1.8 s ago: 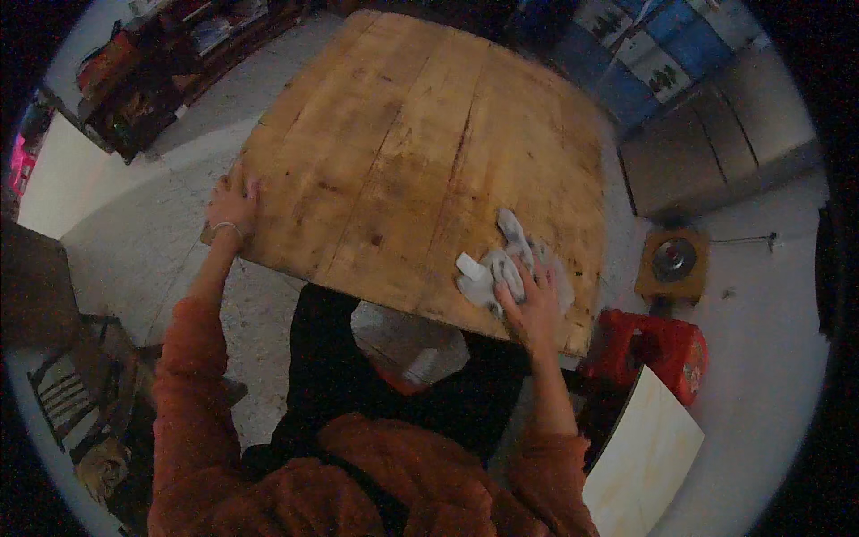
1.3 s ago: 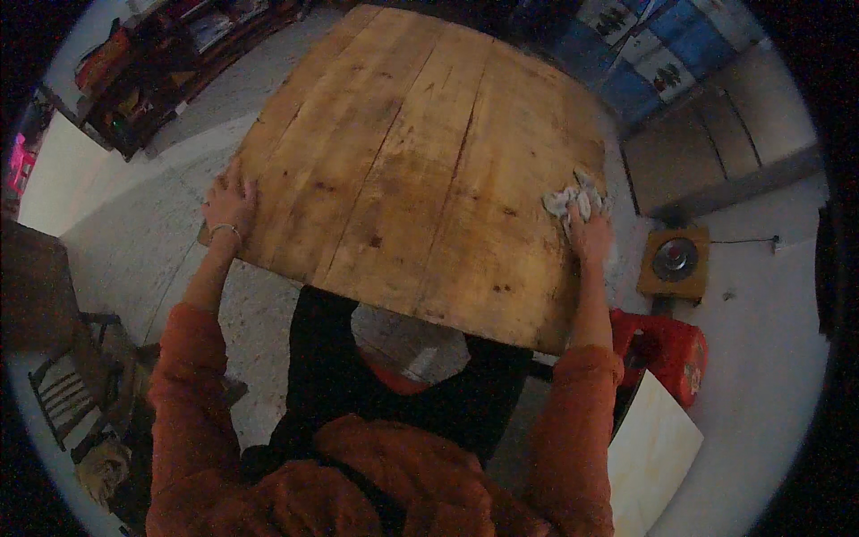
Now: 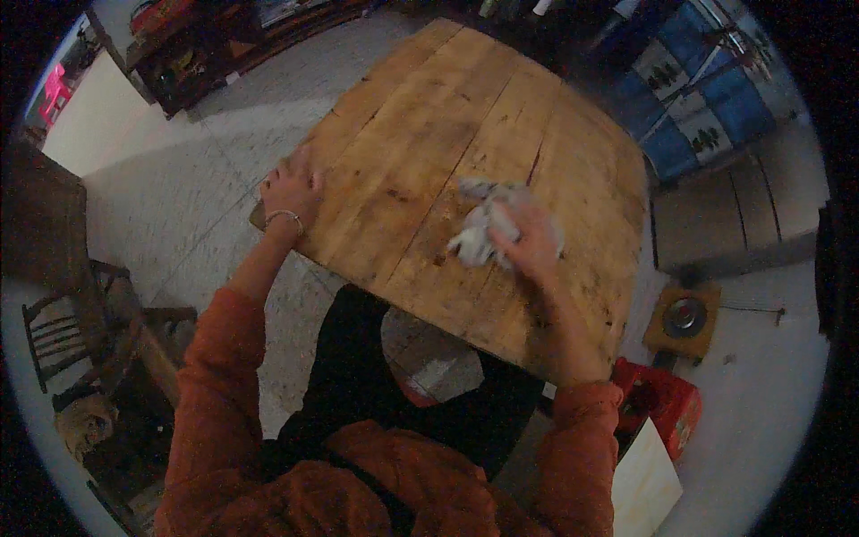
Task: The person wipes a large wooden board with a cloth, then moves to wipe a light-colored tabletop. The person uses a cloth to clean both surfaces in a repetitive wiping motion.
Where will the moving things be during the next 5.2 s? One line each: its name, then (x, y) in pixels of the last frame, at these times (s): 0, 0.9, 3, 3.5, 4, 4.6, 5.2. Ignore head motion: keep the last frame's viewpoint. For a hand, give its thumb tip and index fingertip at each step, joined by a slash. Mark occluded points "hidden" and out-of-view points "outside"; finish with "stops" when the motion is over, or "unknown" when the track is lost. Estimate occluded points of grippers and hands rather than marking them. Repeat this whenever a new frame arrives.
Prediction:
light gray cleaning cloth: (499, 223) (484, 182) (367, 138) (396, 182) (431, 145) (340, 139) (345, 116)
left hand: (315, 174)/(300, 148) (323, 172)/(309, 147) (391, 153)/(400, 129) (406, 210)/(424, 190) (447, 172)/(461, 151) (357, 151)/(363, 128) (365, 118)/(367, 98)
right hand: (488, 233)/(497, 203) (459, 183)/(478, 163) (480, 277)/(507, 249) (485, 276)/(509, 248) unknown

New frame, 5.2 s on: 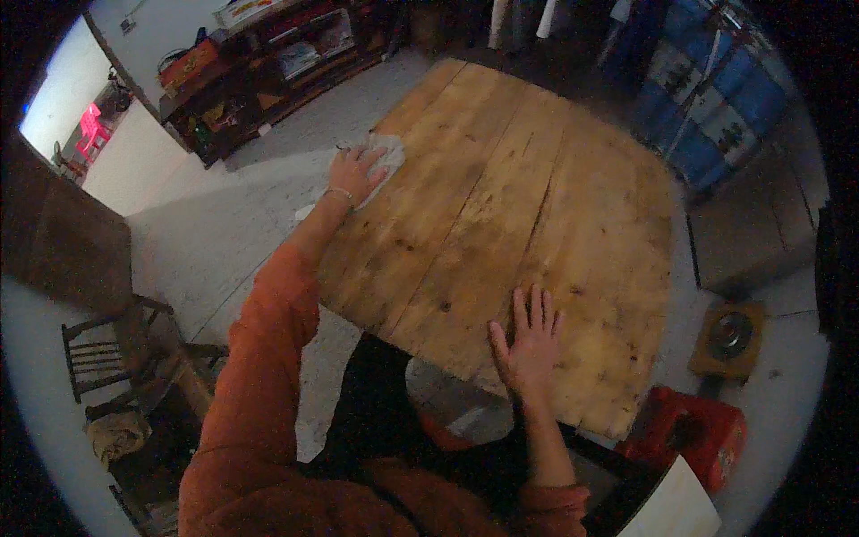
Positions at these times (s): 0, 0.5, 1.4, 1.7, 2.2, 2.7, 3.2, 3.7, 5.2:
light gray cleaning cloth: (365, 169) (448, 250) (453, 285) (472, 284) (497, 344) (489, 365) (580, 484) hidden outside
left hand: (384, 171)/(385, 151) (467, 283)/(487, 264) (466, 322)/(486, 301) (492, 307)/(509, 288) (505, 362)/(517, 351) (527, 354)/(519, 344) (608, 407)/(604, 413) (606, 496)/(602, 497) (609, 508)/(636, 497)
right hand: (498, 325)/(524, 291) (500, 322)/(526, 291) (524, 327)/(548, 305) (568, 371)/(594, 356) (561, 376)/(587, 359) (504, 402)/(529, 389) (595, 524)/(610, 506) unknown

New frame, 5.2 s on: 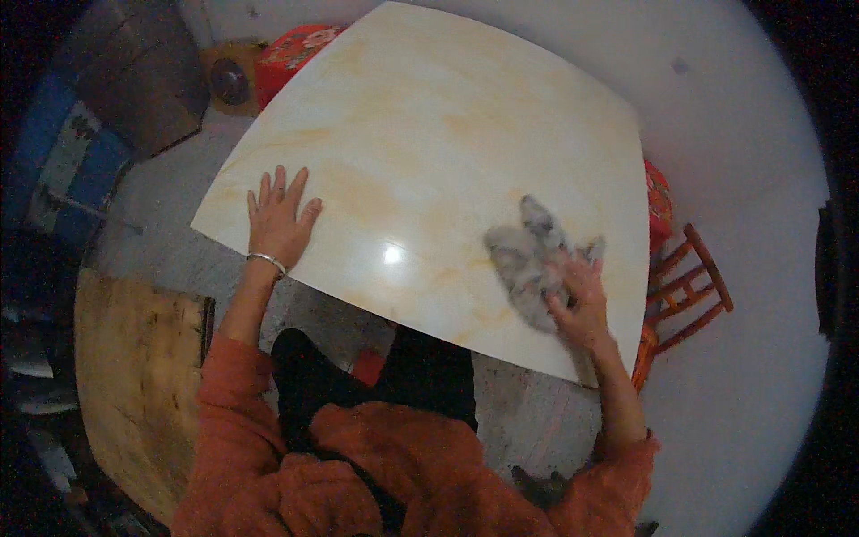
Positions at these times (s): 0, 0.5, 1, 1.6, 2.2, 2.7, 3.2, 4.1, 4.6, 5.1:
light gray cleaning cloth: (540, 263) (549, 294) (574, 291) (573, 315) (563, 310) (586, 260) (613, 269) (546, 252) (608, 275) (592, 333)
left hand: (316, 203)/(300, 170) (309, 202)/(295, 171) (305, 202)/(295, 172) (292, 201)/(283, 172) (303, 200)/(291, 170) unknown
right hand: (542, 294)/(545, 256) (534, 330)/(539, 293) (554, 311)/(565, 281) (548, 345)/(562, 314) (535, 333)/(551, 304) (555, 263)/(572, 240) (593, 269)/(610, 254) (527, 274)/(539, 246) (581, 271)/(597, 253) (575, 349)/(586, 327)

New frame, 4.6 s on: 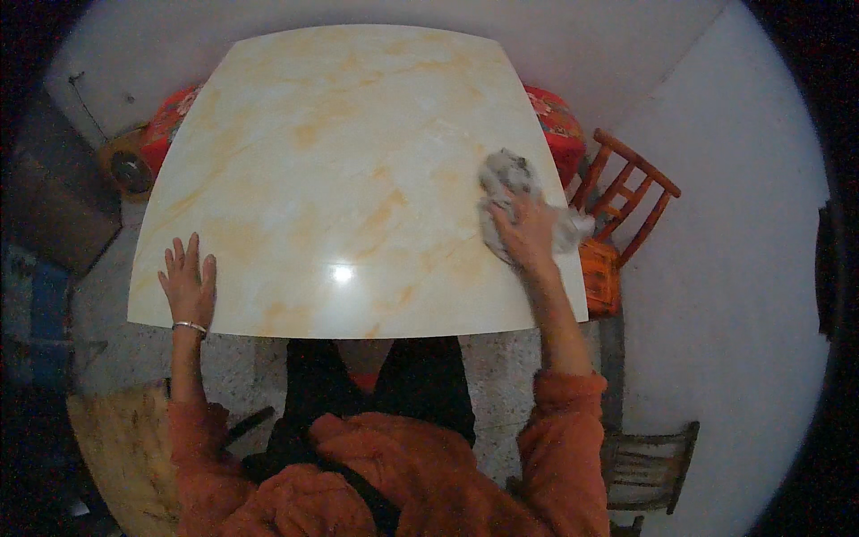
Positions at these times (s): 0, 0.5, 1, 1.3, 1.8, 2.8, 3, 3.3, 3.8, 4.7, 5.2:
light gray cleaning cloth: (523, 208) (530, 272) (424, 269) (517, 208) (443, 265) (393, 206) (402, 224) (310, 236) (332, 272) (247, 191) (199, 244)
right hand: (493, 216)/(503, 192) (518, 295)/(520, 269) (420, 301)/(412, 268) (494, 215)/(505, 192) (450, 292)/(440, 261) (504, 188)/(525, 173) (506, 192)/(526, 175) (505, 194)/(527, 177) (509, 193)/(529, 175) (503, 191)/(523, 174) (516, 193)/(534, 175)

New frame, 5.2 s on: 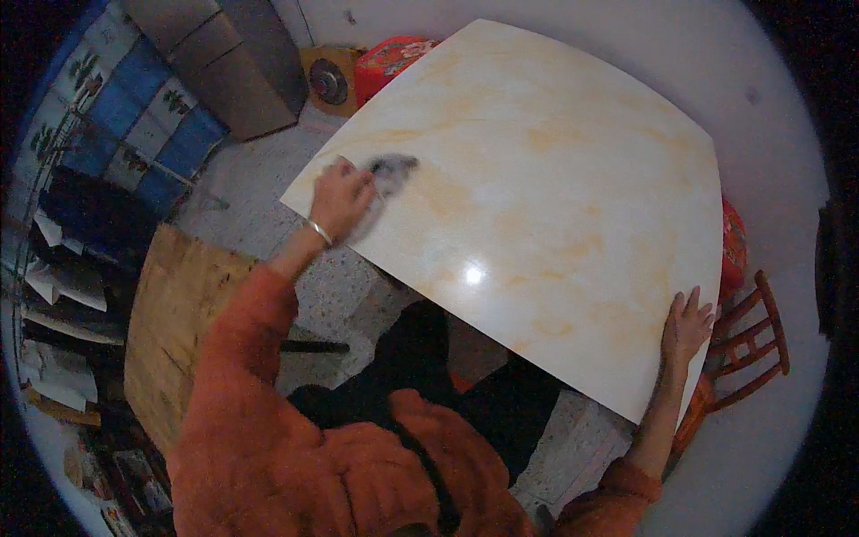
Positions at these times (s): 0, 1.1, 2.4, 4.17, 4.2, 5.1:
light gray cleaning cloth: (372, 188) (402, 180) (428, 148) (390, 169) (409, 178) (425, 229)
left hand: (371, 193)/(368, 182) (405, 185)/(407, 167) (426, 145)/(425, 135) (406, 169)/(403, 157) (417, 180)/(415, 168) (426, 240)/(429, 226)

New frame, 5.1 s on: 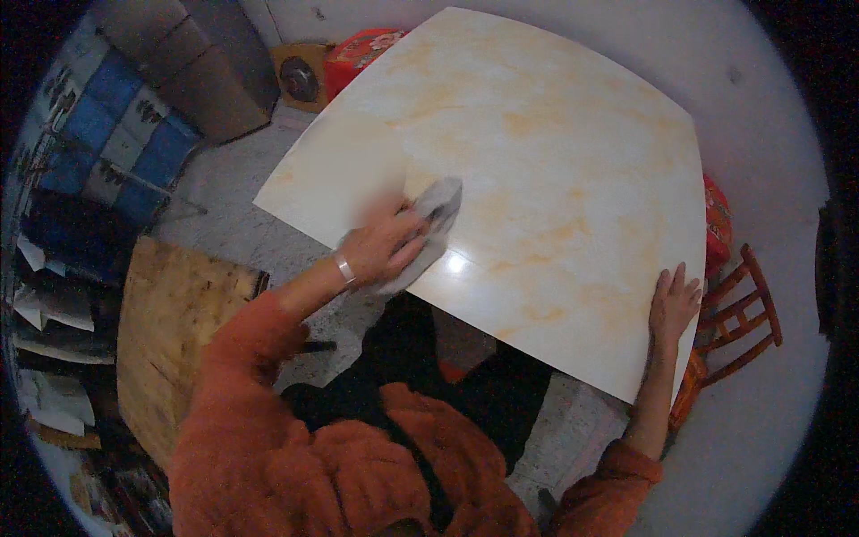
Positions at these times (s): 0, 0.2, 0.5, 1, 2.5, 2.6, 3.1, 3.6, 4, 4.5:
light gray cleaning cloth: (416, 231) (359, 205) (434, 195) (432, 178) (477, 145) (467, 200) (480, 133) (458, 251) (515, 235) (450, 126)
left hand: (417, 243)/(420, 227) (369, 213)/(372, 196) (440, 202)/(440, 186) (443, 177)/(441, 163) (488, 148)/(488, 137) (472, 206)/(479, 193) (497, 130)/(490, 120) (455, 258)/(462, 245) (528, 246)/(533, 228) (458, 116)/(454, 107)
right hand: (665, 276)/(686, 266) (663, 266)/(683, 257) (659, 263)/(680, 253) (663, 266)/(684, 256) (653, 246)/(676, 236) (651, 251)/(674, 240) (647, 243)/(670, 235) (665, 239)/(685, 230) (666, 232)/(687, 224) (663, 232)/(684, 224)

